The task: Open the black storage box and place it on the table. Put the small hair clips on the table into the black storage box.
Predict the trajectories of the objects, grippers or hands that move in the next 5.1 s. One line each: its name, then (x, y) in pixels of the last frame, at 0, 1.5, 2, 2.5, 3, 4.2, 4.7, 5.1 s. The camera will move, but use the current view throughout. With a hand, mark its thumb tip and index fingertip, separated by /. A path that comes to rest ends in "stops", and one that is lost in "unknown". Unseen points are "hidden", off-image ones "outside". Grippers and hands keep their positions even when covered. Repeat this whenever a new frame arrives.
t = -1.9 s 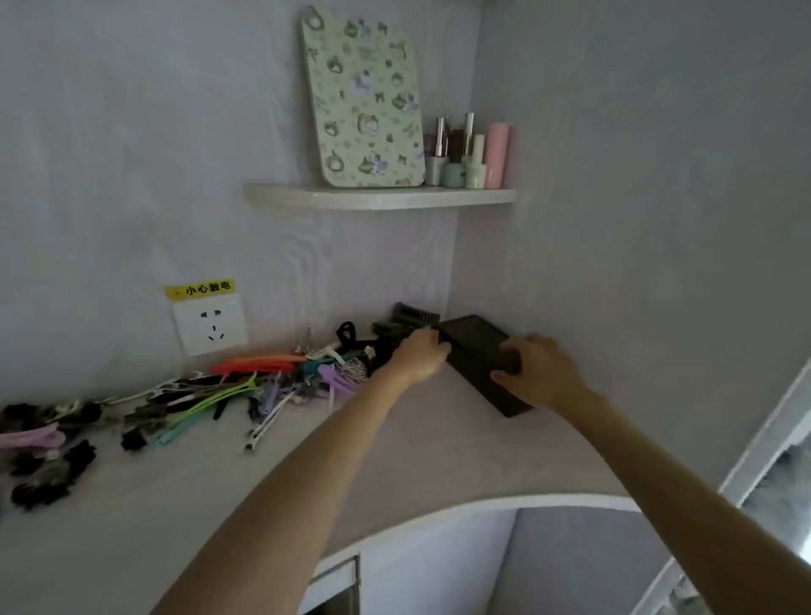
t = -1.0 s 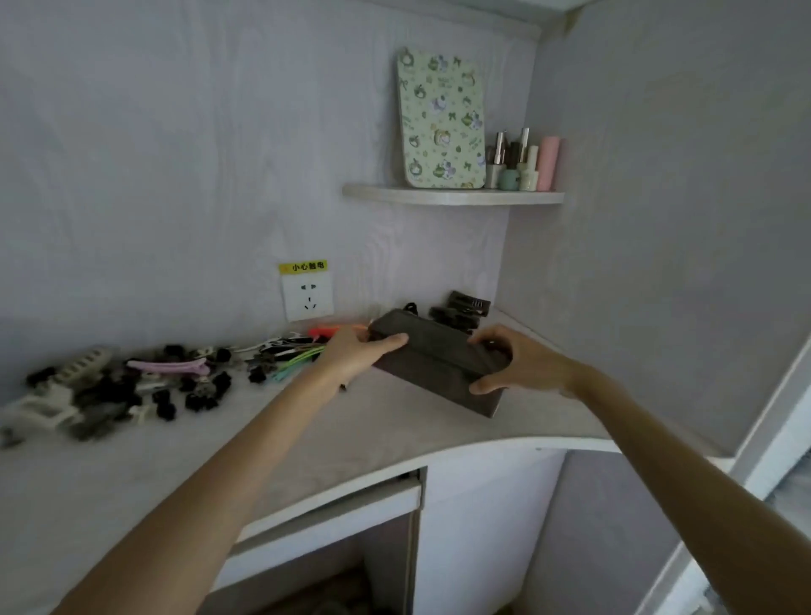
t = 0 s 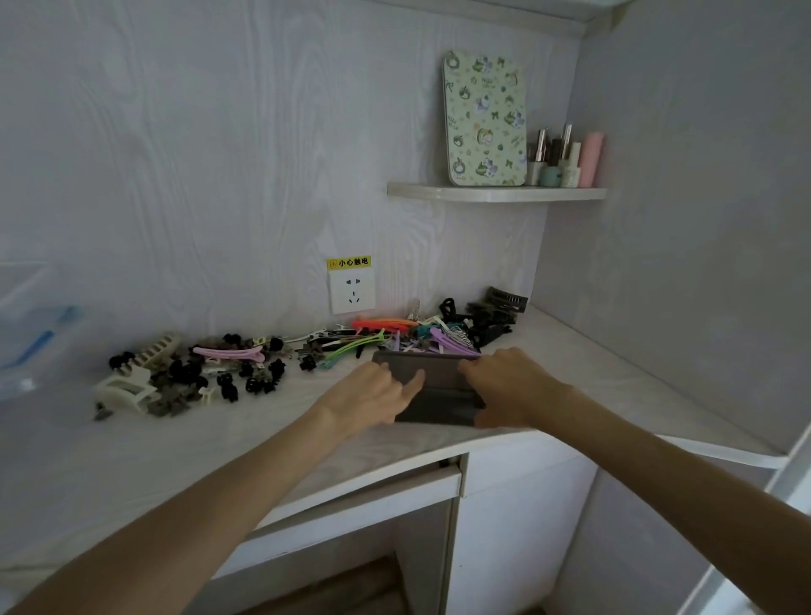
black translucent storage box: (433, 389) (400, 355) (422, 353) (422, 353) (422, 353) (443, 364) (415, 346) (403, 349)
small black hair clips: hidden (265, 371) (265, 371) (271, 381) (271, 381) (381, 338) hidden hidden
bunch of small black claw clips: hidden (231, 383) (244, 387) (256, 392) (245, 395) (264, 385) (267, 381) (303, 335)
left hand: (401, 388)/(435, 355) (374, 368)/(359, 329) (268, 343)/(263, 362) (273, 361)/(258, 363) (272, 409)/(270, 360) (285, 390)/(276, 360) (283, 385)/(281, 376) (310, 339)/(307, 336)
right hand: (465, 400)/(463, 368) (425, 322)/(434, 317) (329, 341)/(317, 336) (276, 383)/(281, 370) (257, 391)/(264, 362) (381, 339)/(382, 329) (363, 328)/(370, 350) (396, 298)/(385, 314)

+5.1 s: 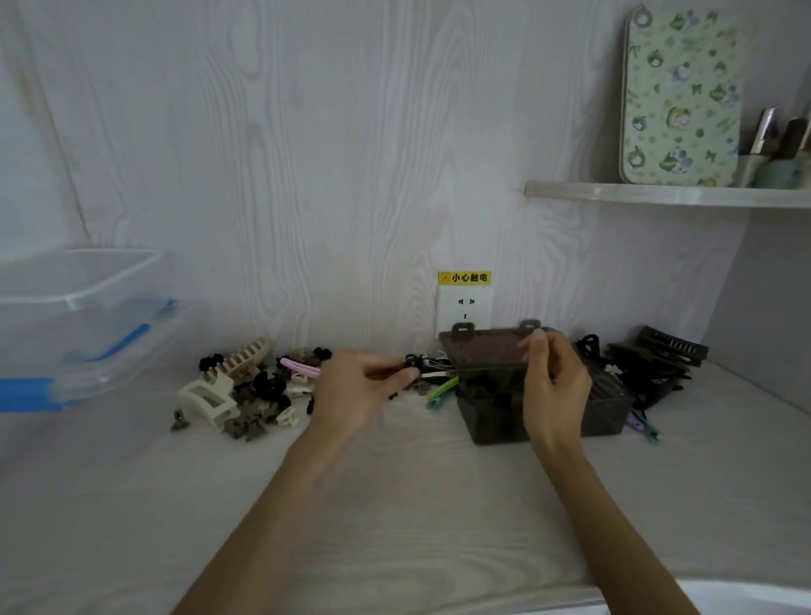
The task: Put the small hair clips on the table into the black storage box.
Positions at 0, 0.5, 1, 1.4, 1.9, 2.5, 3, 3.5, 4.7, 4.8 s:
cream rectangular claw clip: (209, 399) (209, 399) (209, 399) (209, 399) (209, 399) (209, 399) (200, 382) (200, 389) stops
small brown hair clips: hidden (365, 405) (338, 399) (336, 394) (444, 362) hidden hidden hidden hidden hidden
small dark brown hair clips: hidden (409, 382) (389, 388) (401, 396) (539, 363) hidden hidden hidden hidden hidden
bunch of small taupe hair clips: hidden hidden hidden hidden (246, 424) (246, 424) (246, 424) (256, 423) (473, 379) (444, 376)
small black and cream hair clips: hidden hidden hidden hidden (309, 404) (309, 404) (298, 404) (305, 417) (541, 381) (544, 377)
left hand: (415, 370)/(411, 364) (378, 372)/(383, 363) (349, 408)/(350, 399) (352, 403)/(356, 386) (461, 361)/(469, 336) (479, 416)/(469, 359) (230, 387)/(239, 394) (287, 429)/(277, 405) (501, 388)/(493, 353) (479, 374)/(473, 349)
right hand: (539, 329)/(519, 349) (484, 335)/(476, 318) (388, 389)/(386, 375) (382, 405)/(384, 391) (514, 365)/(521, 349) (487, 349)/(485, 350) (278, 413)/(293, 386) (289, 420)/(291, 399) (526, 382)/(515, 360) (525, 371)/(513, 355)

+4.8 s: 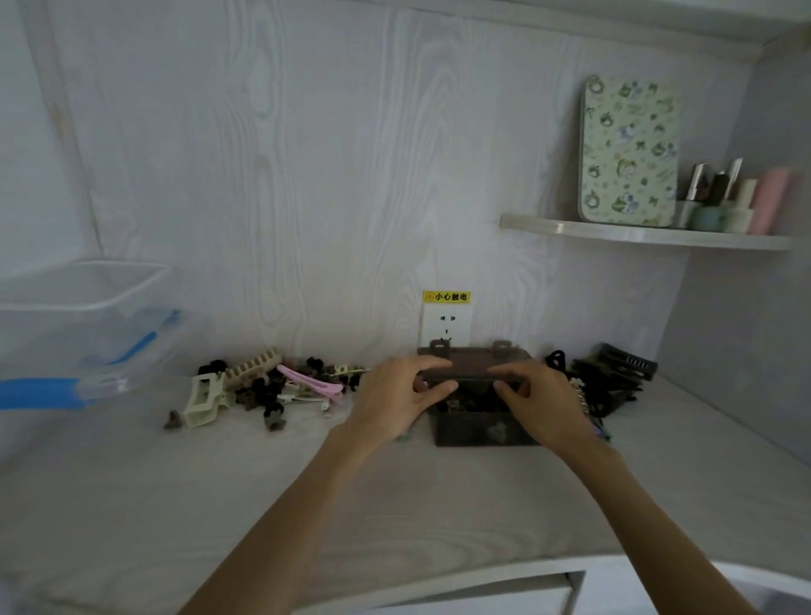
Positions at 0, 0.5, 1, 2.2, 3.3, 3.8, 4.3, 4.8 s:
long pink hair clips: (310, 382) (310, 382) (310, 382) (310, 382) (310, 382) (298, 389) (306, 404) (306, 404)
white alligator hair clip: (305, 401) (305, 401) (305, 401) (305, 401) (305, 401) (303, 409) (296, 419) (296, 419)
small black flower hair clips: (274, 416) (274, 416) (274, 411) (472, 380) hidden hidden hidden hidden
small brown claw clip: hidden hidden hidden hidden hidden (281, 375) (273, 379) (315, 378)
left hand: (456, 381)/(451, 360) (207, 402)/(216, 382) (186, 429)/(189, 393) (252, 418)/(253, 404) (232, 405)/(230, 385) (279, 395)/(273, 377) (260, 394)/(258, 379) (266, 399)/(268, 384)
right hand: (496, 380)/(486, 366) (300, 405)/(300, 379) (266, 416)/(264, 393) (462, 386)/(461, 360) (312, 401)/(308, 376) (309, 393)/(310, 381) (289, 380)/(286, 377) (312, 380)/(306, 368)

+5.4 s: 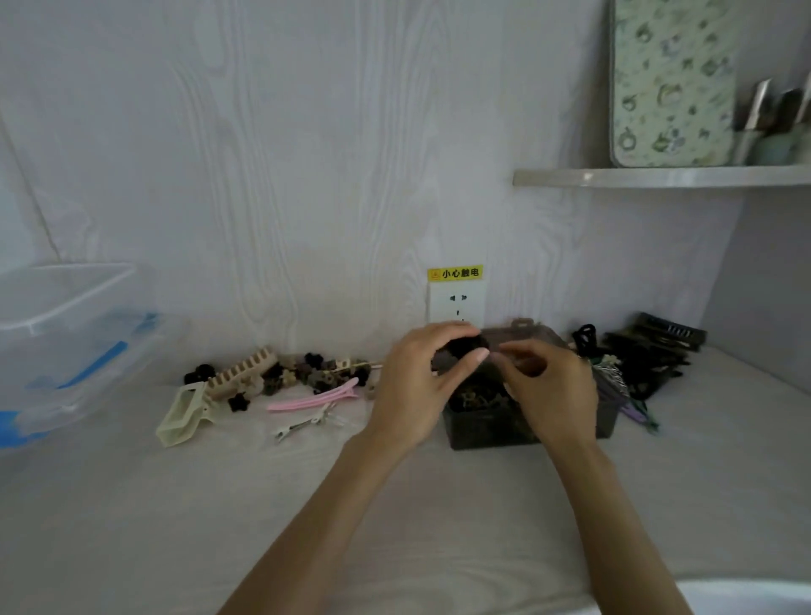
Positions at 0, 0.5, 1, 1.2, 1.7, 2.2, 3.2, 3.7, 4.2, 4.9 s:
small brown flower hair clips: hidden hidden hidden (280, 379) (280, 379) (283, 397) (348, 332) (447, 379) hidden hidden
small dark flower hair clips: hidden hidden hidden hidden (304, 400) (334, 400) (441, 349) (547, 378) hidden hidden
left hand: (485, 351)/(480, 329) (322, 354)/(333, 351) (245, 389)/(248, 387) (251, 393)/(263, 387) (270, 397)/(277, 375) (304, 393)/(299, 384) (349, 338)/(342, 326) (481, 382)/(474, 364) (285, 390)/(306, 372) (298, 395)/(291, 380)
right hand: (498, 353)/(501, 343) (482, 352)/(479, 347) (303, 382)/(303, 354) (304, 386)/(298, 358) (315, 408)/(286, 380) (323, 407)/(313, 399) (425, 354)/(422, 342) (530, 373)/(518, 361) (359, 366)/(354, 359) (350, 389)/(345, 374)

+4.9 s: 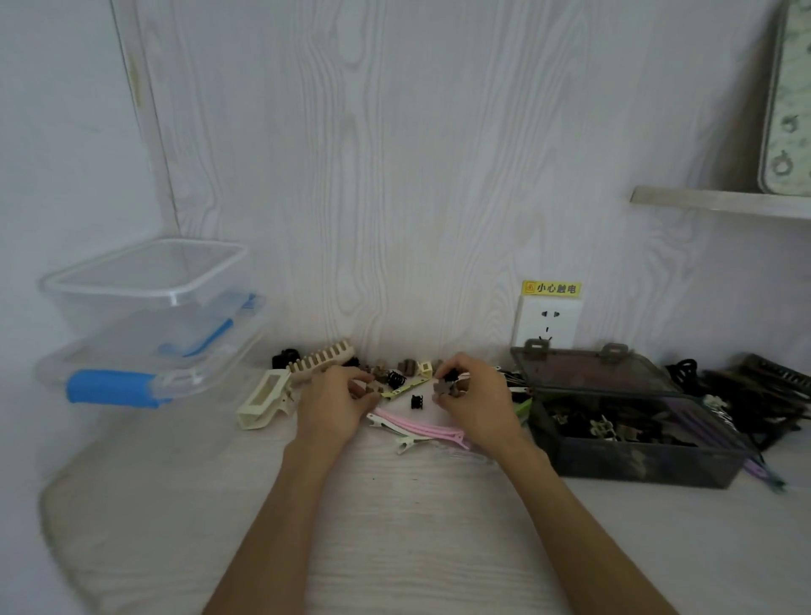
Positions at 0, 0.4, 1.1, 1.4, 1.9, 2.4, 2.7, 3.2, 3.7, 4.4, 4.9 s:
small tan hair clip: (365, 387) (369, 352) (612, 387) hidden hidden hidden hidden hidden hidden hidden hidden
small black and brown hair clips: (450, 383) (442, 350) (678, 402) hidden hidden hidden hidden hidden hidden hidden hidden
bunch of small dark hair clips: hidden hidden (406, 377) (406, 377) (377, 375) (351, 373) (370, 379) (374, 379) (371, 381) (595, 377) hidden
small brown hair clip: (407, 368) (407, 368) (407, 368) (407, 368) (408, 367) (408, 367) (407, 372) (406, 382) (418, 376) (652, 386) hidden
left hand: (379, 393)/(371, 376) (382, 354)/(370, 340) (631, 396)/(606, 375) (546, 356)/(539, 357) (439, 397)/(433, 380) (355, 368)/(358, 356) (367, 378)/(374, 361) (383, 373)/(386, 360) (383, 386)/(380, 373) (602, 390)/(600, 363) (400, 368)/(404, 361)
right hand: (435, 394)/(432, 378) (435, 360)/(437, 339) (661, 420)/(636, 368) (660, 395)/(626, 385) (453, 378)/(437, 365) (417, 353)/(410, 347) (411, 375)/(402, 381) (393, 386)/(383, 351) (407, 379)/(409, 371) (633, 398)/(631, 363) (552, 403)/(539, 386)

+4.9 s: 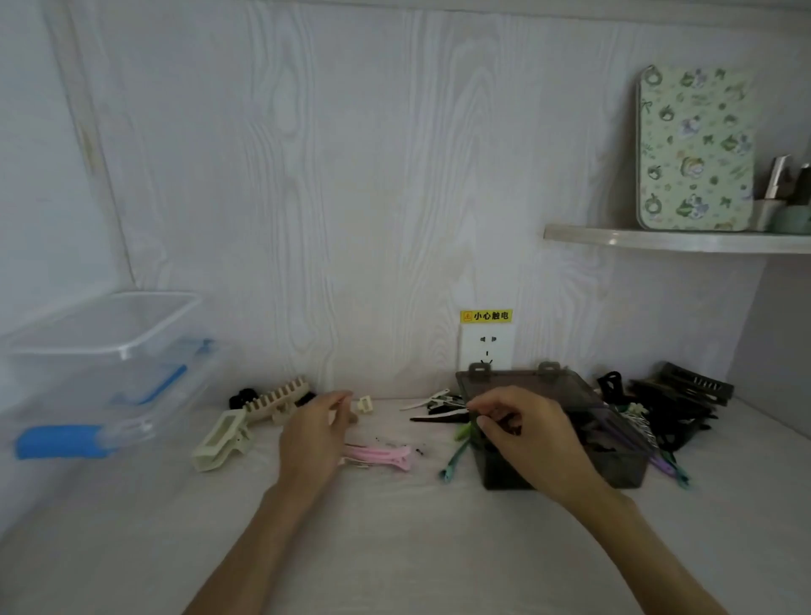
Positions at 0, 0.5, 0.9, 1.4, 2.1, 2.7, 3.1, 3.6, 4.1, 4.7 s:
beige toothed claw clip: (278, 399) (278, 399) (278, 399) (278, 399) (278, 399) (282, 392) (292, 403) (313, 423) stops
small cream and tan hair clips: (362, 406) (374, 417) (383, 424) (385, 416) (564, 416) hidden hidden hidden hidden hidden
small black hair clip: (307, 398) (304, 398) (303, 397) (338, 404) (487, 403) hidden hidden hidden hidden hidden
small brown flower claw clips: hidden (343, 404) (343, 404) (343, 404) (343, 404) (343, 404) (353, 404) (311, 380) (284, 402) (328, 355)
black looped claw clip: (242, 399) (242, 399) (242, 399) (242, 399) (242, 399) (242, 399) (242, 399) (270, 403) (273, 392) (276, 378)
left hand: (346, 400)/(352, 392) (311, 411)/(307, 382) (324, 406)/(308, 395) (341, 401)/(344, 397) (502, 409)/(497, 380) (273, 419)/(270, 383) (292, 411)/(292, 391) (253, 401)/(251, 380) (249, 397)/(249, 387) (282, 379)/(278, 364)
right hand: (478, 421)/(465, 406) (342, 416)/(343, 394) (373, 429)/(361, 426) (373, 418)/(369, 407) (543, 420)/(532, 392) (394, 394)/(376, 379) (361, 407)/(349, 403) (308, 380)/(299, 372) (284, 410)/(268, 400) (316, 360)/(318, 347)

